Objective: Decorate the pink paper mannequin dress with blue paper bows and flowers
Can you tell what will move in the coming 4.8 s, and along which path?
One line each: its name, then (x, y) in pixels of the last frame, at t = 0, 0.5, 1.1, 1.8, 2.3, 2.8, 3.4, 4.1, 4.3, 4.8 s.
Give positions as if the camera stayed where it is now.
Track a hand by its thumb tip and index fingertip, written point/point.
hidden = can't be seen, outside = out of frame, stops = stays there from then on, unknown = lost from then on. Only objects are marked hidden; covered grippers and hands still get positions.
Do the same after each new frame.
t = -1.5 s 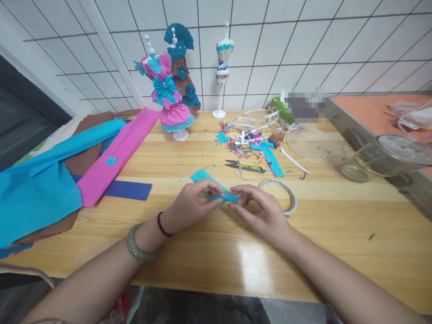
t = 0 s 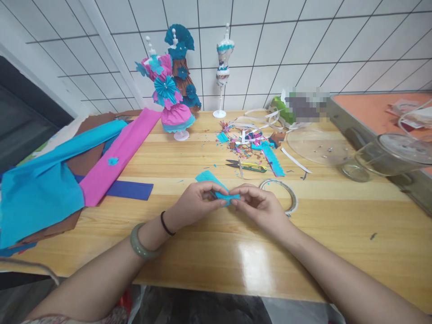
left hand: (228, 203)/(227, 196) (226, 200)/(226, 194) (226, 201)/(228, 197) (225, 200)/(225, 199) (224, 200)/(224, 196) stops

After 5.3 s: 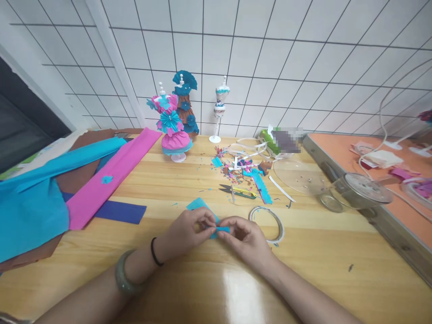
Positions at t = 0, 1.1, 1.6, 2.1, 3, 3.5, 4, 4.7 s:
light blue crepe paper strip: (207, 214) (204, 207) (205, 207) (207, 203) (206, 204) (204, 203) (207, 203) (208, 202)
left hand: (213, 229)/(214, 226) (208, 226)/(213, 223) (207, 223)/(210, 224) unknown
right hand: (221, 232)/(219, 229) (221, 225)/(217, 223) (223, 225)/(217, 221) (228, 223)/(216, 222) (219, 226)/(218, 214) (218, 225)/(216, 218) (219, 224)/(215, 217) (218, 224)/(215, 222)

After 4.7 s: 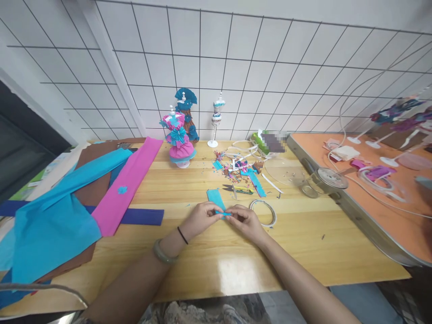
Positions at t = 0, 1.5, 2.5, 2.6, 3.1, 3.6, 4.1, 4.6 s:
light blue crepe paper strip: (217, 201) (218, 201) (218, 201) (218, 201) (219, 201) (218, 202) (220, 203) (207, 192)
left hand: (223, 216)/(224, 215) (222, 215)/(223, 214) (222, 215)/(222, 212) (222, 215)/(222, 213) (223, 214)/(221, 212) (223, 216)/(222, 213) (226, 213)/(227, 216) (207, 198)/(207, 189)
right hand: (228, 217)/(224, 216) (227, 216)/(224, 215) (229, 216)/(227, 213) (228, 216)/(226, 213) (229, 217)/(227, 209) (231, 218)/(227, 215) (230, 222)/(224, 215) (240, 208)/(235, 201)

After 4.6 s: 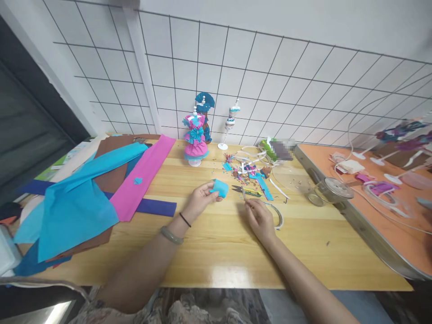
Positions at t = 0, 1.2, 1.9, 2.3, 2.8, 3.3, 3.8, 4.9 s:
light blue crepe paper strip: (220, 188) (209, 181) (213, 186) (214, 188) stops
yellow and black thread snips: (246, 192) (227, 190) (225, 198) stops
left hand: (221, 194)/(219, 186) (212, 188)/(209, 183) (216, 195)/(215, 188) (216, 197)/(212, 183) (217, 196)/(213, 181) stops
right hand: (250, 207)/(244, 201) (230, 188)/(224, 196) (227, 198)/(228, 208) (227, 199)/(228, 209) (227, 199)/(230, 210) stops

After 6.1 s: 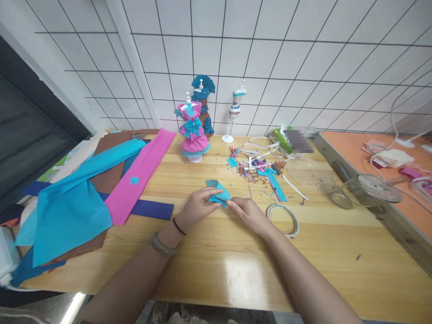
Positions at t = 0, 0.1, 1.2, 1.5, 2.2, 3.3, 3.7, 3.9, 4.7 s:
small pleated blue paper piece: hidden hidden (215, 197) (218, 197) (220, 200) (222, 201) (224, 203) (222, 202) (220, 201)
yellow and black thread snips: (227, 202) (227, 203) (239, 188) (241, 189) stops
left hand: (221, 205)/(224, 192) (221, 205)/(224, 192) (220, 201)/(214, 177) (220, 201)/(212, 177) (221, 202)/(216, 180) (223, 204)/(222, 185) (222, 203)/(222, 187) (219, 197)/(218, 184) (225, 205)/(226, 200)
right hand: (228, 203)/(234, 215) (228, 204)/(233, 214) (239, 192)/(239, 197) (243, 191)/(243, 186) (230, 204)/(226, 203) (228, 206)/(222, 203) (227, 206)/(220, 203) stops

